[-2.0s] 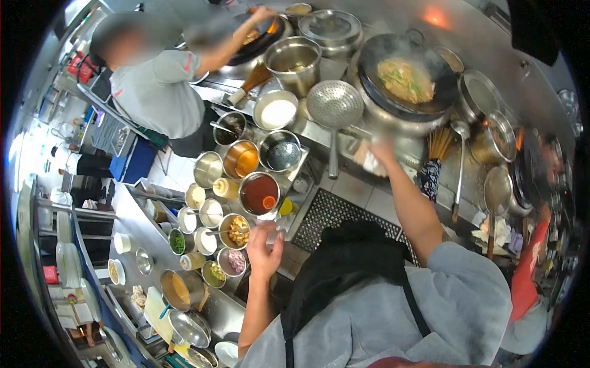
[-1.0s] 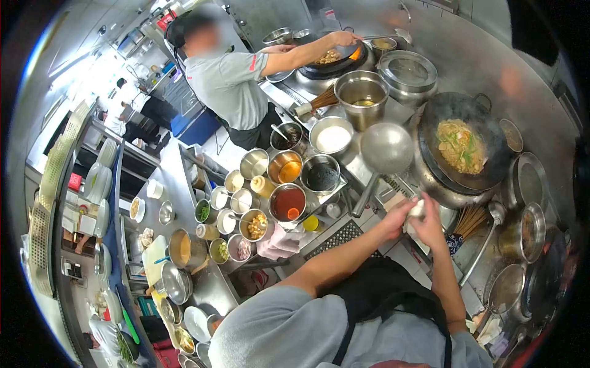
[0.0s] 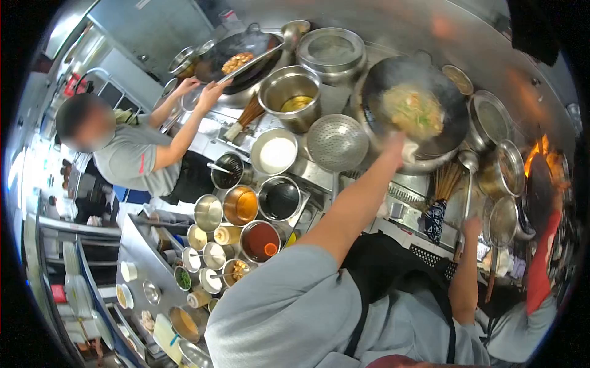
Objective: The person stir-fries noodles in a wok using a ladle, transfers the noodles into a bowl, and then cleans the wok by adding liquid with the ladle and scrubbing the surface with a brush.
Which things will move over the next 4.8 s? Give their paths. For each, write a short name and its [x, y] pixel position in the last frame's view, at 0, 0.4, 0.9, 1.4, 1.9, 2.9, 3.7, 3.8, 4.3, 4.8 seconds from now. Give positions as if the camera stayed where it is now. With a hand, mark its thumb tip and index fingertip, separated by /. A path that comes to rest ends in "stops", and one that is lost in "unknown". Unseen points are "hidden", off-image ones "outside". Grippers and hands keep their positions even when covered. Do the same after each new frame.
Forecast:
black wok: [414, 108] [417, 107] [415, 109] [416, 109] [418, 106] [415, 107] [414, 115] [417, 121] [412, 129] [416, 122]
long steel ladle: [469, 189] [473, 190] [448, 119] [425, 117] [443, 105] [458, 131] [453, 151] [455, 159] [449, 163] [447, 144]
white cloth: [407, 152] [408, 151] [407, 149] [404, 148] [404, 151] [404, 151] [400, 167] [400, 177] [397, 195] [404, 179]
noodles with vegetables: [413, 112] [415, 112] [413, 110] [417, 114] [416, 114] [418, 117] [420, 116] [420, 128] [425, 107] [423, 114]
left hand: [404, 130]/[406, 134] [410, 136]/[410, 139] [407, 141]/[407, 140] [405, 139]/[407, 140] [405, 142]/[406, 141] [405, 140]/[406, 140] [401, 157]/[403, 155] [401, 162]/[404, 159] [398, 183]/[400, 179] [403, 170]/[406, 169]
right hand: [464, 219]/[476, 211] [465, 228]/[468, 227] [464, 169]/[468, 159] [454, 158]/[453, 143] [463, 148]/[464, 136] [487, 178]/[488, 161] [492, 191]/[489, 183] [498, 195]/[494, 191] [487, 214]/[486, 198] [483, 187]/[482, 179]

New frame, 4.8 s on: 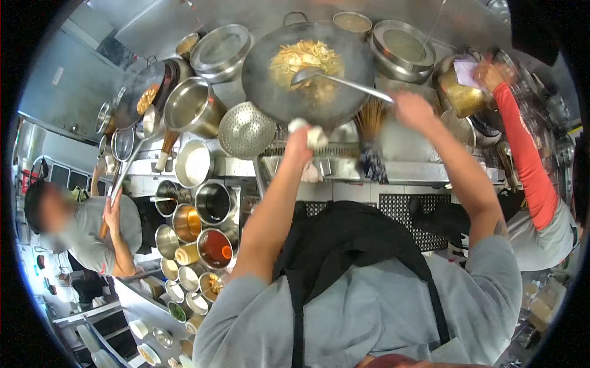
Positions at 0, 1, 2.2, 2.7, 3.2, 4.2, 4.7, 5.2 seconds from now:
black wok: [308, 77] [306, 62] [301, 61] [303, 61] [307, 61] [310, 86] stops
long steel ladle: [345, 83] [346, 55] [362, 76] [308, 62] [348, 75] [365, 102] [362, 97] [356, 87]
white cloth: [313, 135] [309, 112] [308, 108] [307, 108] [310, 110] [308, 135] [309, 154] [313, 160]
noodles with vegetables: [306, 66] [303, 61] [294, 66] [291, 68] [300, 63] [310, 92] [307, 77] [310, 54]
left hand: [308, 126]/[311, 124] [305, 104]/[307, 103] [305, 100]/[308, 101] [305, 101]/[306, 100] [305, 102]/[308, 101] [301, 123]/[307, 120] [303, 142]/[306, 141] [308, 152]/[311, 148]
right hand: [397, 105]/[393, 98] [368, 89]/[371, 86] [398, 122]/[399, 108] [347, 91]/[342, 74] [405, 108]/[394, 92] [427, 124]/[414, 112] [422, 131]/[409, 113] [405, 120]/[393, 100]

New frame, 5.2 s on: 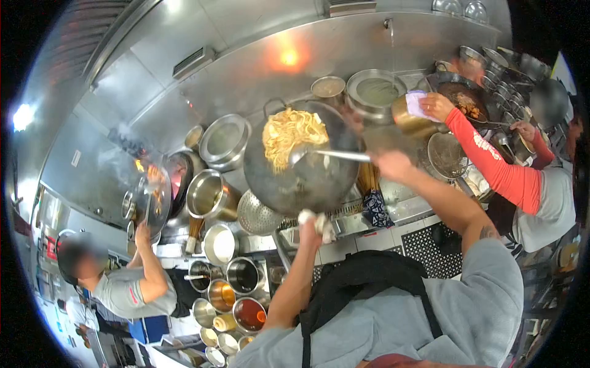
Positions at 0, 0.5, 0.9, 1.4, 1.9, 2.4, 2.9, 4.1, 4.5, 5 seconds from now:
black wok: [302, 160] [297, 144] [297, 140] [293, 143] stops
long steel ladle: [336, 155] [337, 145] [316, 135] [302, 136] [320, 133] [328, 140] [341, 144] [333, 163] [337, 158] [345, 149]
white cloth: [320, 224] [304, 186] stops
noodles with vegetables: [293, 136] [306, 155] [309, 146] [310, 147] [311, 147] [309, 144] [307, 143] [304, 141] stops
left hand: [314, 219]/[316, 215] [297, 177]/[302, 175] stops
right hand: [384, 167]/[370, 154] [384, 162]/[376, 153] [354, 151]/[348, 141] [337, 152]/[331, 141] [350, 149]/[345, 140] [366, 171]/[363, 158] [388, 148]/[378, 141] [365, 203]/[367, 192] [369, 201]/[370, 190] [386, 174]/[385, 162]

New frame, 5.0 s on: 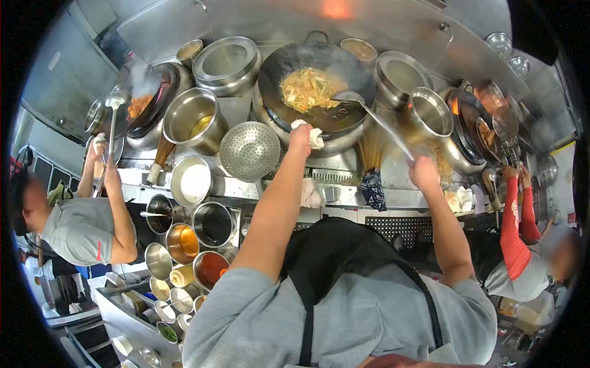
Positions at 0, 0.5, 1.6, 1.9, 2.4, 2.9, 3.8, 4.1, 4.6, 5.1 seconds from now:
black wok: [316, 88] [315, 87] [307, 89] [304, 89] [307, 89] [314, 89] [317, 86] [316, 86] [317, 87] [325, 101]
long steel ladle: [378, 120] [377, 103] [187, 112] [191, 126] [182, 109] [184, 100] [349, 58] [357, 67] [364, 111] [372, 120]
noodles with vegetables: [311, 89] [314, 90] [311, 99] [311, 99] [311, 99] [311, 99] [311, 99] [311, 99] [314, 90] [306, 106]
left hand: [310, 125]/[311, 125] [309, 125]/[310, 125] [321, 129]/[321, 129] [316, 125]/[318, 129] [317, 126]/[318, 129] [319, 127]/[318, 130] [310, 126]/[311, 126] [310, 125]/[311, 126] [309, 126]/[309, 127] [314, 130]/[320, 130]
right hand: [410, 163]/[412, 151] [411, 151]/[413, 138] [220, 100]/[222, 99] [219, 105]/[223, 105] [214, 94]/[214, 94] [227, 86]/[232, 84] [404, 95]/[400, 83] [407, 100]/[404, 90] [413, 138]/[404, 125] [421, 146]/[407, 133]

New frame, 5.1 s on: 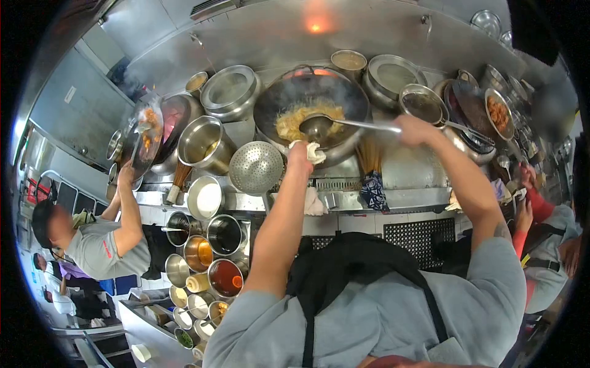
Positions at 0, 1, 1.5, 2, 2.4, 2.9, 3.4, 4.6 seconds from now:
black wok: [312, 113] [311, 117] [310, 103] [306, 102] [306, 102] [307, 101] [308, 101] [301, 105]
long steel ladle: [352, 123] [370, 125] [361, 111] [328, 132] [311, 121] [346, 127] [327, 100] [329, 108]
noodles with vegetables: [308, 121] [307, 114] [312, 107] [313, 103] [316, 105] [309, 104] [309, 109] [306, 109]
left hand: [305, 142]/[311, 140] [304, 154]/[308, 153] [309, 140]/[309, 140] [306, 139]/[308, 140] stops
right hand: [403, 139]/[389, 130] [429, 145]/[414, 130] [416, 127]/[402, 113] [367, 156]/[361, 146] [341, 150]/[336, 139] [386, 163]/[378, 147] [348, 126]/[350, 116] [359, 208]/[354, 213]

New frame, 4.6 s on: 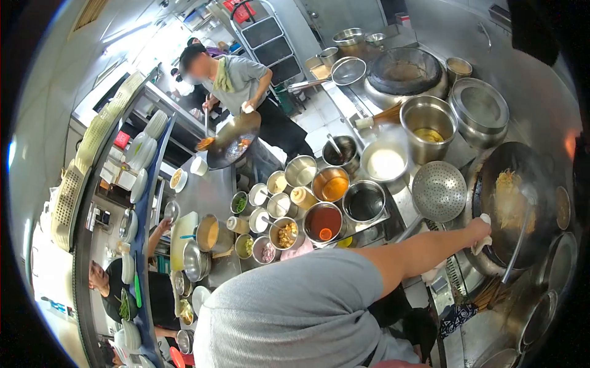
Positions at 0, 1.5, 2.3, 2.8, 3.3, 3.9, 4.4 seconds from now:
long steel ladle: [522, 232] [522, 232] [522, 232] [522, 232] [532, 225] [526, 233] [515, 265]
noodles with vegetables: [510, 200] [510, 200] [510, 200] [510, 200] [514, 205] [514, 211] [517, 210]
right hand: [436, 305]/[431, 301] [431, 310]/[424, 309] [430, 311]/[428, 308] [458, 313]/[457, 313] [512, 275]/[517, 270] [516, 299]/[530, 279] [504, 328]/[514, 310]

